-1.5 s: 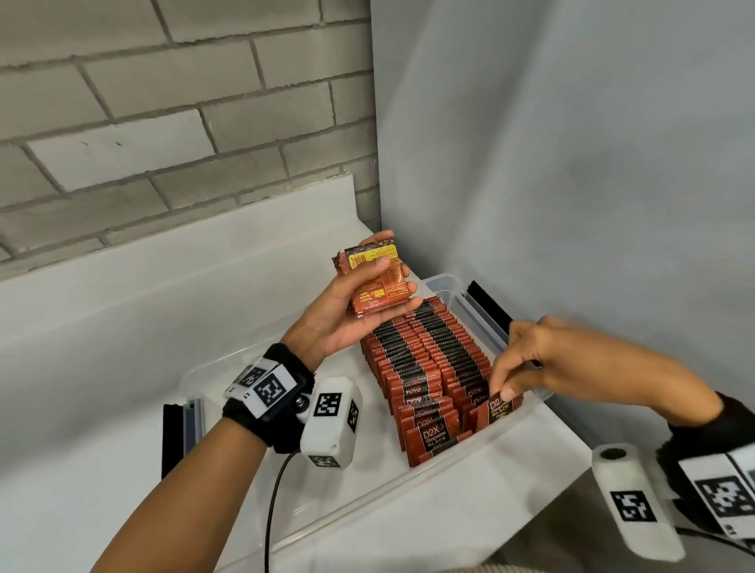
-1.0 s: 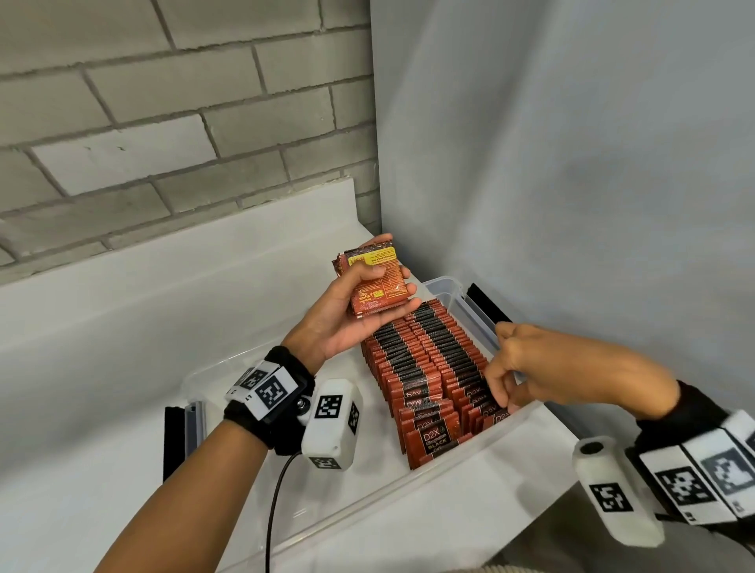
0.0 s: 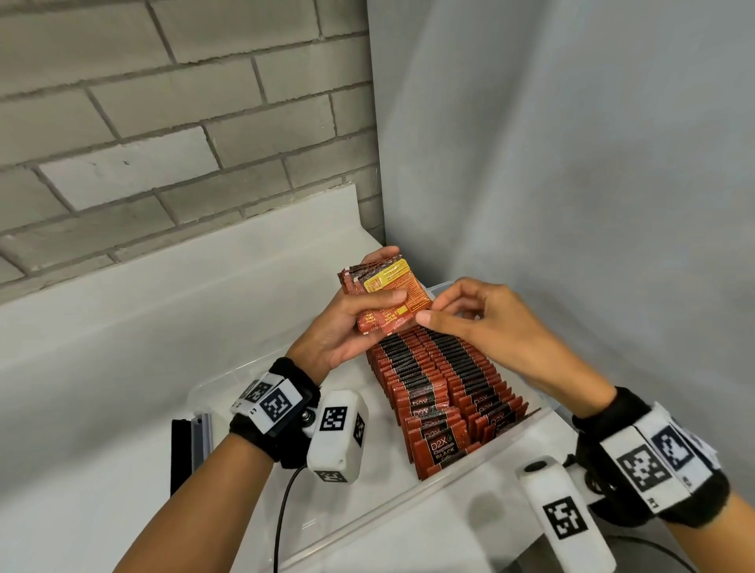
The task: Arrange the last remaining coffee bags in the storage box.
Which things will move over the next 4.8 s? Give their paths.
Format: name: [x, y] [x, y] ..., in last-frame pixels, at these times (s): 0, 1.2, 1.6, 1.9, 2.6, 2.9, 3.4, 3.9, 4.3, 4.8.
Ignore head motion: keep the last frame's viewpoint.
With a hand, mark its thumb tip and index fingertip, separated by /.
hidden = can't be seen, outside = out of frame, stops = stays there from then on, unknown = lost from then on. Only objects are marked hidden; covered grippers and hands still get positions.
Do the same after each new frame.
red and black coffee sachet: [395, 293] [418, 301] [451, 447] [447, 456] [450, 454] [450, 454] [450, 454] [450, 454] [450, 454] hidden
red and black coffee sachet: hidden hidden hidden hidden [397, 305] [402, 306] [423, 274] [414, 297] [422, 312] [453, 456]
left hand: [412, 299]/[407, 252] [408, 292]/[411, 256] [395, 273]/[401, 254] [386, 283]/[396, 254] [411, 300]/[412, 260] [412, 305]/[412, 262] [383, 258]/[419, 274] [413, 306]/[415, 262] [397, 271]/[411, 259] [395, 273]/[406, 258]
right hand: [416, 314]/[428, 308] [441, 304]/[438, 293] [463, 436]/[452, 436] [453, 440]/[443, 438] [434, 366]/[431, 360] [419, 329]/[434, 312] [447, 295]/[458, 291] [444, 305]/[445, 301] [455, 317]/[453, 305] [464, 444]/[453, 445]

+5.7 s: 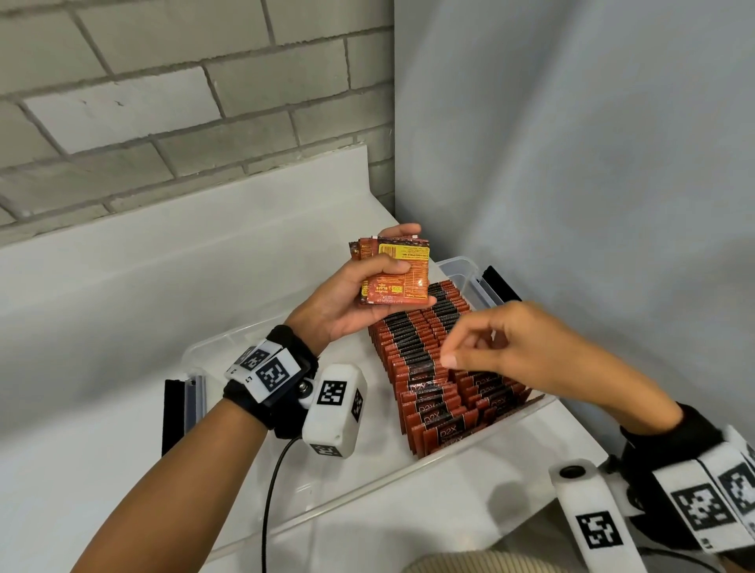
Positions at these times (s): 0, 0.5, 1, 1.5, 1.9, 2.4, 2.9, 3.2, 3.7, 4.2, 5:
stack of red coffee sachets: [389, 271] [378, 273] [383, 270] [384, 269] [388, 268] [390, 269] [393, 272] [387, 275] [395, 287] [381, 273] [383, 266]
red and black coffee sachet: [401, 272] [417, 274] [430, 275] [432, 295] [442, 408] [448, 431] stops
red and black coffee sachet: hidden hidden hidden hidden hidden hidden [406, 273] [418, 278] [431, 260] [430, 299] [427, 316]
left hand: [409, 269]/[422, 231] [424, 264]/[431, 239] [418, 262]/[431, 235] [422, 294]/[432, 236] [415, 262]/[422, 231] [401, 267]/[420, 230] [419, 281]/[427, 231] [428, 285]/[436, 232] [406, 227]/[442, 250] [423, 279]/[433, 237] [407, 258]/[417, 223]
right hand: [441, 363]/[438, 359] [428, 291]/[439, 283] [456, 282]/[458, 263] [456, 282]/[459, 269] [460, 379]/[451, 374] [462, 416]/[450, 420] [453, 413]/[453, 399] [428, 316]/[441, 309] [450, 281]/[455, 275] [451, 272]/[447, 271] [455, 312]/[446, 307]

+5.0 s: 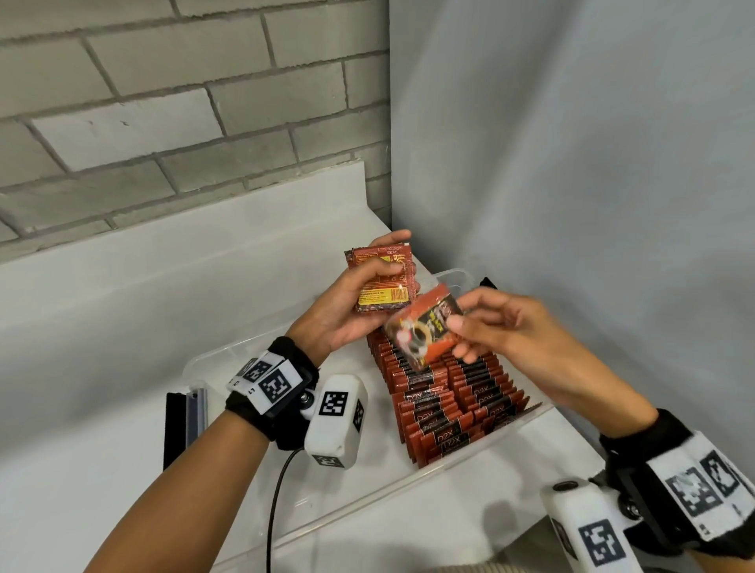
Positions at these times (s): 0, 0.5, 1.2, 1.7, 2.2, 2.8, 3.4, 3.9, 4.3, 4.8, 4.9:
stack of red coffee sachets: [381, 278] [383, 278] [384, 282] [338, 335] [388, 418] [378, 408] [390, 422] [382, 393] [349, 363] [393, 330] [391, 332]
red and black coffee sachet: [425, 326] [454, 434] [449, 444] [450, 443] [450, 443] [453, 445] hidden hidden hidden hidden hidden
left hand: [405, 270]/[414, 236] [398, 278]/[414, 238] [403, 283]/[420, 243] [351, 337]/[374, 333] [407, 412]/[429, 407] [394, 398]/[403, 389] [409, 417]/[426, 409] [392, 387]/[407, 378] [363, 353]/[375, 345] [438, 322]/[447, 309] [433, 299]/[448, 304]
right hand: [452, 323]/[443, 317] [455, 417]/[440, 420] [461, 425]/[450, 435] [459, 426]/[459, 424] [459, 430]/[461, 428] [486, 366]/[451, 339] [484, 406]/[431, 407] [455, 393]/[413, 352] [471, 364]/[435, 345] [436, 337]/[437, 313] [434, 334]/[439, 312]

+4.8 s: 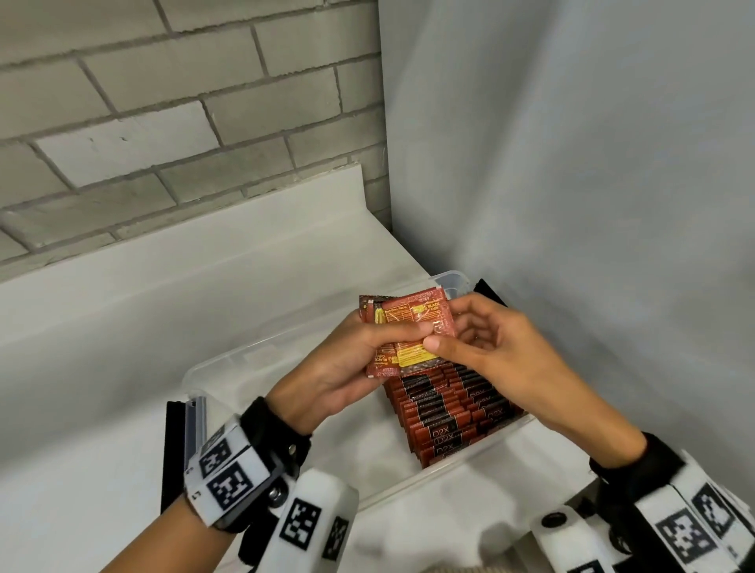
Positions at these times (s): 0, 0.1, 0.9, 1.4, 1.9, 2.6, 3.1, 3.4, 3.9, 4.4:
stack of red coffee sachets: [385, 337] [383, 338] [372, 332] [380, 329] [376, 320] [377, 317] [376, 315] [379, 324] hidden hidden
red and black coffee sachet: [419, 330] [424, 330] [422, 331] [429, 311] [455, 437] [445, 446] [445, 447] hidden hidden hidden
red and black coffee sachet: hidden hidden hidden hidden hidden [386, 317] [398, 312] [410, 319] [419, 316] [420, 330]
left hand: [429, 327]/[439, 314] [423, 305]/[441, 308] [415, 316]/[423, 287] [409, 311]/[416, 278] [392, 295]/[392, 269] [397, 313]/[410, 291] [404, 307]/[410, 293] [415, 318]/[424, 301] [414, 300]/[422, 296] [404, 296]/[418, 290]
right hand: [425, 344]/[428, 319] [425, 339]/[430, 318] [464, 324]/[448, 302] [446, 324]/[455, 324] [459, 416]/[442, 418] [460, 422]/[444, 432] [430, 401]/[440, 376] [426, 331]/[435, 320] [441, 327]/[438, 314] [449, 328]/[446, 308]

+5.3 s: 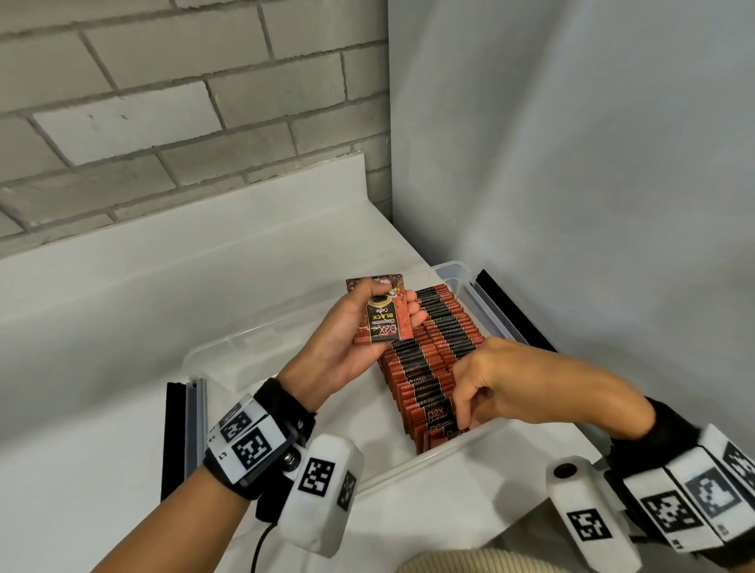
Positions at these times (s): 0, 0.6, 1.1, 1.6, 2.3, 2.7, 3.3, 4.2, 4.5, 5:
red and black coffee sachet: [380, 310] [411, 293] [436, 290] [509, 403] [505, 402] hidden hidden hidden hidden hidden
left hand: [393, 284]/[408, 287] [397, 279]/[397, 270] [423, 306]/[409, 297] [370, 304]/[369, 325] [409, 347]/[427, 390] [415, 355]/[443, 411] [418, 356]/[451, 405] [421, 353]/[438, 413] [423, 352]/[449, 412] [424, 354]/[449, 410]
right hand: [462, 416]/[449, 430] [441, 359]/[441, 339] [459, 297]/[458, 283] [510, 377]/[494, 386] [510, 380]/[493, 400] [453, 409]/[469, 425] [466, 412]/[452, 425] [459, 423]/[450, 411] [453, 412]/[457, 413] [452, 424]/[452, 426]

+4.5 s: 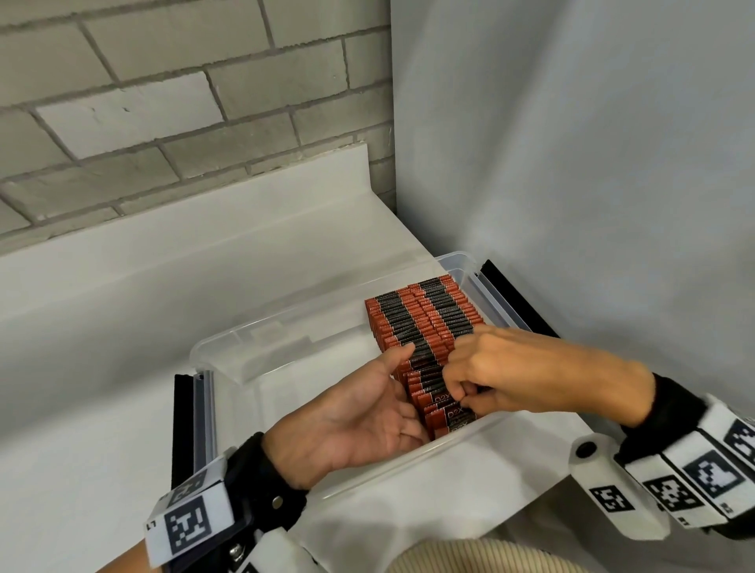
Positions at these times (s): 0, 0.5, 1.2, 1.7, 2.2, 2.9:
left hand: [425, 343]/[451, 402] [426, 345]/[451, 400] [411, 349]/[440, 387] [416, 352]/[439, 400] [413, 347]/[438, 390] [406, 348]/[415, 404]
right hand: [456, 403]/[460, 403] [454, 415]/[454, 417] [447, 388]/[432, 385] [438, 405]/[425, 408] [444, 394]/[432, 396] [434, 364]/[413, 346]

